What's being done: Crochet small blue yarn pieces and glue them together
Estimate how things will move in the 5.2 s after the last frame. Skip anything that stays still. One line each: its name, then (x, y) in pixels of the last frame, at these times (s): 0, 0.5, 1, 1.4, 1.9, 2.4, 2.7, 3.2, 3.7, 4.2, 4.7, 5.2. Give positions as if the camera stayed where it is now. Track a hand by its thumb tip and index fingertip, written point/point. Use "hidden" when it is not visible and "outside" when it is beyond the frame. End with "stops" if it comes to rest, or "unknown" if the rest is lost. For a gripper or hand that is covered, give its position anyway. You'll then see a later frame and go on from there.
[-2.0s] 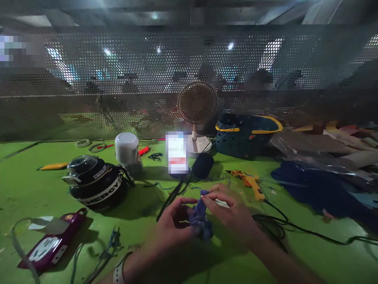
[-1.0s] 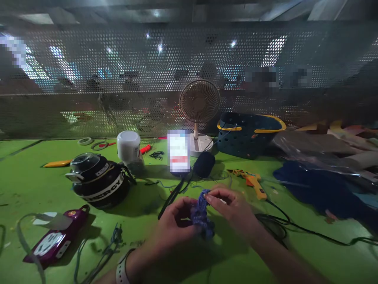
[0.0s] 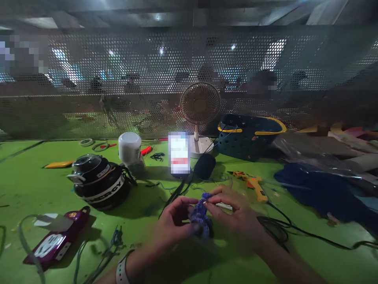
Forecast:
round blue crocheted piece: (200, 215) (197, 212) (191, 203) (191, 205) (192, 209) (191, 208) (191, 207) (187, 197) (190, 194) (213, 212) (222, 216) (218, 214)
left hand: (202, 227)/(199, 205) (198, 214)/(194, 206) (190, 205)/(187, 195) (192, 207)/(186, 199) (193, 215)/(188, 203) (191, 213)/(185, 202) (189, 210)/(183, 199) (188, 199)/(180, 187) (187, 200)/(187, 183) (216, 231)/(217, 209) (225, 238)/(216, 204) (215, 227)/(216, 209)
right hand: (207, 204)/(206, 209) (207, 197)/(207, 196) (208, 194)/(208, 192) (208, 193)/(211, 193) (216, 206)/(221, 188) (210, 213)/(210, 207) (205, 216)/(205, 208) (206, 194)/(202, 193) (209, 197)/(209, 198) (219, 234)/(215, 206) (231, 245)/(230, 211) (233, 242)/(229, 217)

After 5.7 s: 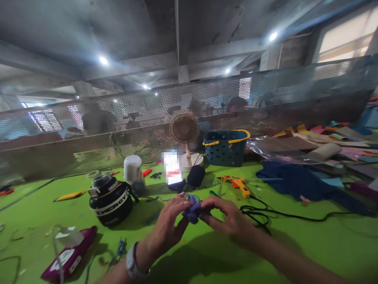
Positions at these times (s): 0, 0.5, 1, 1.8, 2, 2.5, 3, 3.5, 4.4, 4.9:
round blue crocheted piece: (193, 208) (190, 208) (200, 218) stops
small blue crocheted petal: hidden hidden hidden (183, 216) (182, 216) (187, 218) (189, 212) (187, 215) (188, 217) (188, 220)
small blue crocheted petal: hidden hidden (210, 224) (217, 235) stops
left hand: (187, 216)/(191, 204) (185, 215)/(184, 199) (186, 219)/(195, 213) (178, 217)/(187, 214) (178, 216)/(188, 208) (177, 218)/(186, 215) (182, 224)/(188, 218) (182, 221)/(186, 218) (180, 221)/(187, 216) (180, 223)/(183, 218)
right hand: (202, 215)/(201, 211) (199, 201)/(197, 199) (204, 228)/(206, 227) (224, 189)/(228, 194) (235, 182)/(238, 186) (236, 186)/(244, 188) (209, 197)/(207, 196) (195, 200)/(192, 204) (241, 181)/(248, 185) (238, 176)/(244, 183)

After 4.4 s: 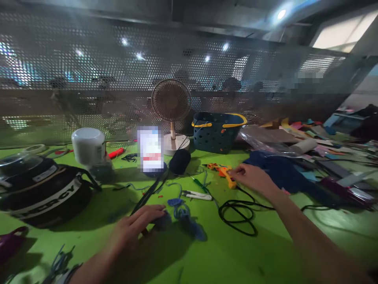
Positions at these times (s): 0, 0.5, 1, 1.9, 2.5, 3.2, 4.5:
yellow hot glue gun: (224, 172) (229, 168) (234, 160) (216, 194) (211, 201) (211, 204) (221, 181)
small blue crocheted petal: (165, 218) (165, 222) (171, 230) (172, 227) (170, 221) (169, 222) (172, 224)
left hand: (153, 223)/(164, 217) (153, 226)/(159, 220) (159, 238)/(170, 226) (162, 242)/(175, 229) (158, 238)/(167, 230) (158, 238)/(169, 232) (162, 225)/(171, 224)
right hand: (230, 172)/(235, 176) (226, 166)/(231, 173) (225, 168)/(227, 169) (212, 209)/(216, 221) (208, 216)/(202, 210) (206, 221)/(200, 217) (211, 188)/(207, 198)

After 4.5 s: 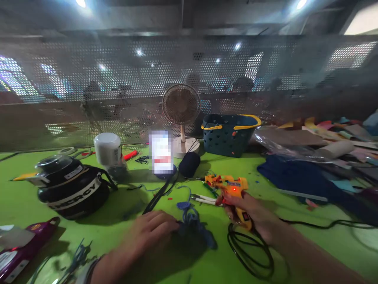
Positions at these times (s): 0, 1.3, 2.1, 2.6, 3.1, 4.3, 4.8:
yellow hot glue gun: (232, 187) (210, 179) (219, 179) (217, 181) (217, 190) (205, 199) (220, 182)
left hand: (171, 228)/(180, 227) (222, 223)/(218, 216) (235, 206)/(248, 230) (231, 205)/(238, 231) (216, 200)/(209, 208) (212, 210)/(202, 217) (167, 204)/(167, 210)
right hand: (221, 193)/(217, 203) (209, 183)/(195, 188) (211, 183)/(213, 178) (215, 186)/(211, 173) unknown

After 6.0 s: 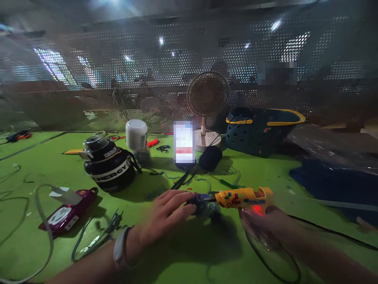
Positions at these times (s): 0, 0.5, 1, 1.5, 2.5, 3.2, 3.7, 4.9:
yellow hot glue gun: (248, 200) (247, 202) (248, 203) (249, 205) (250, 205) (271, 200) (264, 200) (258, 203)
small blue crocheted petal: (199, 200) (199, 202) (199, 202) (200, 203) (202, 202) (207, 199) (210, 198) (213, 199)
left hand: (188, 212)/(196, 209) (188, 213)/(198, 211) (187, 214)/(194, 213) (189, 215)/(195, 214) (187, 216)/(195, 214) (212, 214)/(218, 213) (209, 201)/(213, 197) (210, 201)/(213, 194)
right hand: (239, 208)/(254, 231) (235, 212)/(250, 232) (234, 214)/(239, 231) (234, 216)/(226, 212) (237, 213)/(244, 241) (254, 207)/(265, 235) (249, 209)/(261, 239) (240, 213)/(242, 223)

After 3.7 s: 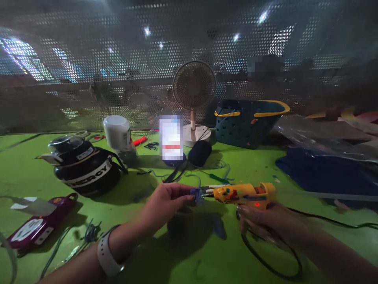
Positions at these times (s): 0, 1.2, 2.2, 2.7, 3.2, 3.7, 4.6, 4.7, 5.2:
yellow hot glue gun: (248, 195) (243, 197) (243, 201) (250, 198) (239, 194) (244, 171) (230, 182) stops
small blue crocheted petal: (197, 195) (199, 196) (199, 196) (195, 196) (176, 193) (175, 190) (170, 193) stops
left hand: (196, 199)/(200, 193) (197, 199)/(200, 191) (197, 199)/(198, 193) (193, 199)/(193, 191) (171, 197)/(175, 189) (170, 194)/(172, 186) (166, 195)/(169, 189) stops
right hand: (235, 204)/(247, 232) (227, 208)/(230, 217) (224, 209)/(222, 207) (229, 207)/(230, 210) (247, 198)/(238, 188) (245, 178)/(247, 171) (179, 243)/(173, 221) (179, 233)/(173, 218) (182, 226)/(173, 214)

